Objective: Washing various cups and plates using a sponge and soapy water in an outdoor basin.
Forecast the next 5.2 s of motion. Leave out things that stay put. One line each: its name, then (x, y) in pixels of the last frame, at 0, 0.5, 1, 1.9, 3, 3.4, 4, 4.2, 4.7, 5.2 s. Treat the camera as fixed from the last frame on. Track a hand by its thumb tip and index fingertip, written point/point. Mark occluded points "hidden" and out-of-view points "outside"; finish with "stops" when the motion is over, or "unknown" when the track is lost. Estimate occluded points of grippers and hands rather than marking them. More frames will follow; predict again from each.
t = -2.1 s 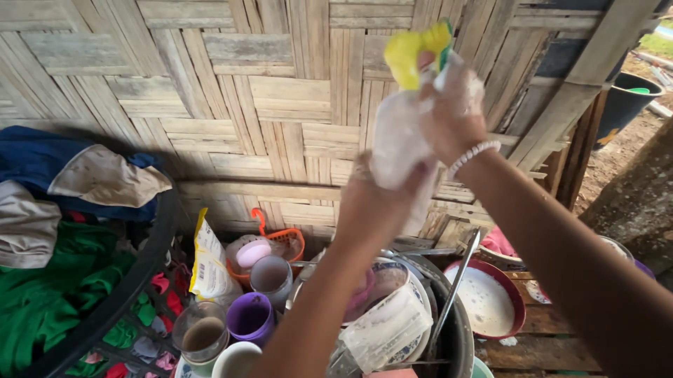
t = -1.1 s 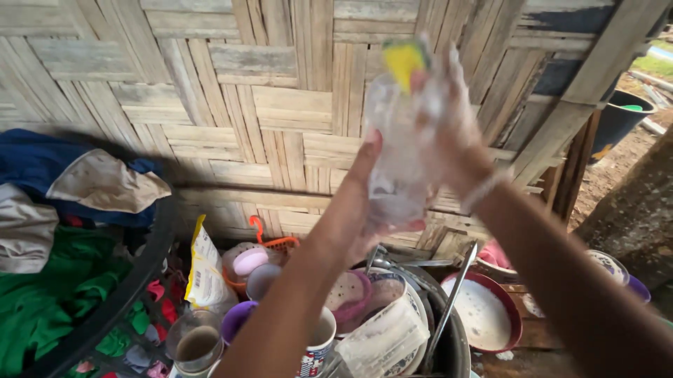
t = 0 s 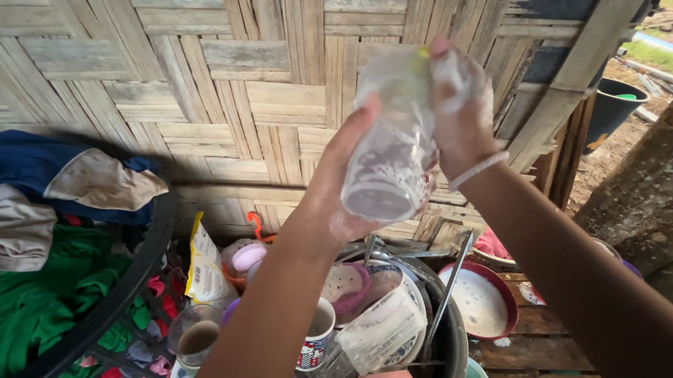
clear plastic cup: (391, 139) (334, 116) (365, 133) (373, 158) (354, 159) (379, 165) (379, 151) (348, 144) (351, 161) (348, 171)
yellow and green sponge: (412, 76) (364, 65) (349, 56) (400, 91) (335, 119) (377, 83) (406, 90) (403, 103) hidden hidden
left hand: (364, 105)/(421, 124) (291, 80)/(355, 96) (318, 93)/(373, 100) (326, 127)/(389, 133) (330, 125)/(381, 133) (332, 130)/(390, 133) (342, 132)/(394, 146) (327, 137)/(363, 163) (317, 138)/(364, 149) (313, 144)/(365, 158)
right hand: (438, 48)/(418, 63) (377, 106)/(365, 85) (334, 59)/(373, 38) (392, 84)/(386, 66) (345, 127)/(338, 101) (382, 110)/(388, 81) (404, 58)/(407, 65) (402, 73)/(405, 69) (336, 182)/(327, 157) (351, 182)/(356, 148)

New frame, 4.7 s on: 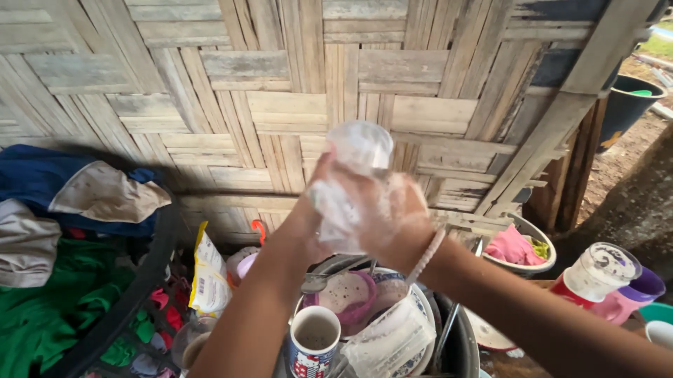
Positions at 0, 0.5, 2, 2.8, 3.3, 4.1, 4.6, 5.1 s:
clear plastic cup: (355, 173) (353, 184) (354, 208) (359, 203) (355, 170) (377, 195) (386, 180) (381, 206)
yellow and green sponge: hidden hidden (406, 155) (401, 140) (397, 165) (399, 128) (423, 112) (365, 185)
left hand: (321, 151)/(370, 161) (317, 158)/(370, 170) (381, 211)/(377, 181) (390, 213)/(385, 172) (382, 215)/(339, 139) (402, 178)/(410, 179) (381, 154)/(421, 175) (412, 240)/(359, 203)
right hand: (341, 196)/(331, 171) (356, 195)/(360, 161) (436, 157)/(384, 129) (411, 143)/(406, 131) (396, 184)/(382, 181) (392, 97)/(389, 79) (437, 78)/(417, 84) (375, 172)/(378, 141)

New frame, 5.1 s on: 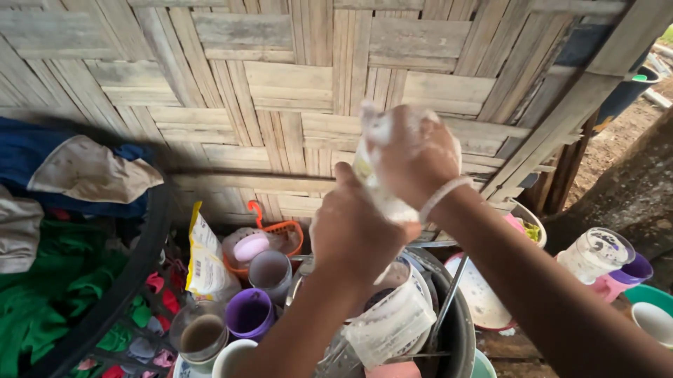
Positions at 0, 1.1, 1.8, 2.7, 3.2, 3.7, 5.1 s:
clear plastic cup: (384, 187) (414, 174) (392, 136) (384, 99) (404, 99) (398, 133) (321, 103)
yellow and green sponge: (364, 164) (412, 135) (397, 82) (429, 77) (457, 82) (445, 120) (380, 118)
left hand: (418, 225)/(359, 184) (439, 236)/(379, 198) (412, 212)/(364, 165) (382, 180)/(338, 115) (391, 163)/(354, 107) (387, 217)/(355, 143) (332, 88)/(370, 87)
right hand: (375, 149)/(380, 115) (426, 93)/(449, 99) (409, 86)/(405, 84) (443, 80)/(447, 64) (471, 94)/(465, 66) (455, 131)/(439, 147) (380, 146)/(374, 128)

